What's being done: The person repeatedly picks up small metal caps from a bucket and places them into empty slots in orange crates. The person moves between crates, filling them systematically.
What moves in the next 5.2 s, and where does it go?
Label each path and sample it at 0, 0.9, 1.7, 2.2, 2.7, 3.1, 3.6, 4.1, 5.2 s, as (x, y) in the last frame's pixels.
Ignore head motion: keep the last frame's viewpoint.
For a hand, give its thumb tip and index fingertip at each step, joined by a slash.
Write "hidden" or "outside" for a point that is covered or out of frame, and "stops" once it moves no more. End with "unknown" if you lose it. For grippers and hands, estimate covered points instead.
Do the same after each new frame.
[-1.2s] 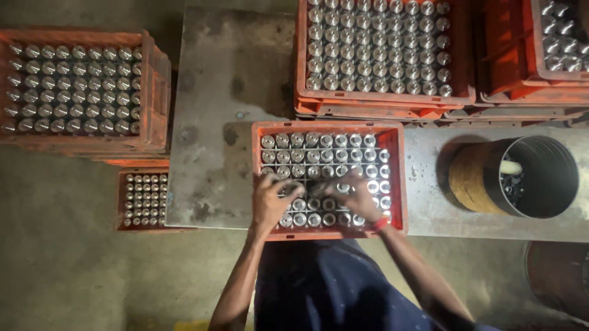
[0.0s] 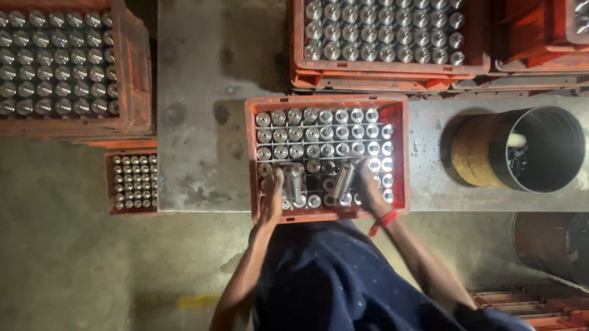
steel cylinder: (294, 182) (314, 184) (314, 184) (314, 184) (314, 184) (314, 184) hidden hidden hidden
steel cylinder: (344, 180) (329, 183) stops
steel cylinder: (341, 116) (341, 116) (341, 116) (355, 115) (341, 117) stops
left hand: (280, 171)/(284, 168) (302, 207)/(304, 196) (312, 164)/(309, 157) (331, 112)/(317, 107) (322, 128)/(324, 112) (329, 131)/(318, 122) (325, 144)/(322, 126) (329, 150)/(319, 140) (328, 171)/(318, 162)
right hand: (367, 163)/(350, 160) (326, 211)/(320, 201) (335, 160)/(335, 152) (344, 118)/(348, 107) (344, 131)/(344, 114) (337, 134)/(340, 129) (338, 147)/(347, 132) (339, 154)/(338, 145) (349, 173)/(352, 164)

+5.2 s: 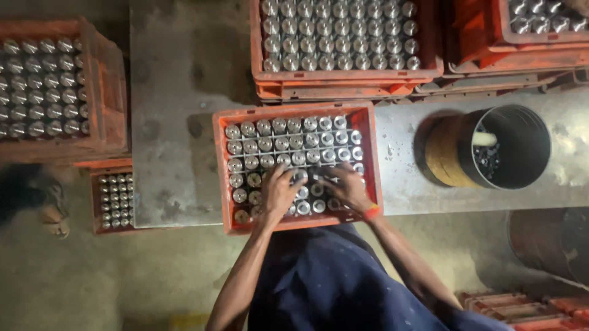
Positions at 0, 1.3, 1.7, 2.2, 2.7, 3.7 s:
steel cylinder: (302, 192) (295, 196) (295, 184) (294, 183) (294, 183) hidden
steel cylinder: (318, 189) (340, 191) (337, 198) (316, 189) stops
steel cylinder: (318, 206) (318, 206) (318, 206) (334, 205) (323, 204) (317, 205)
left hand: (305, 179)/(296, 170) (299, 185)/(303, 184) (305, 209)/(306, 199) (307, 209)/(300, 201) (309, 214)/(309, 202) (328, 126)/(316, 111)
right hand: (325, 180)/(328, 171) (336, 187)/(341, 182) (334, 207)/(332, 192) (348, 198)/(348, 191) (330, 210)/(328, 199) (337, 123)/(337, 113)

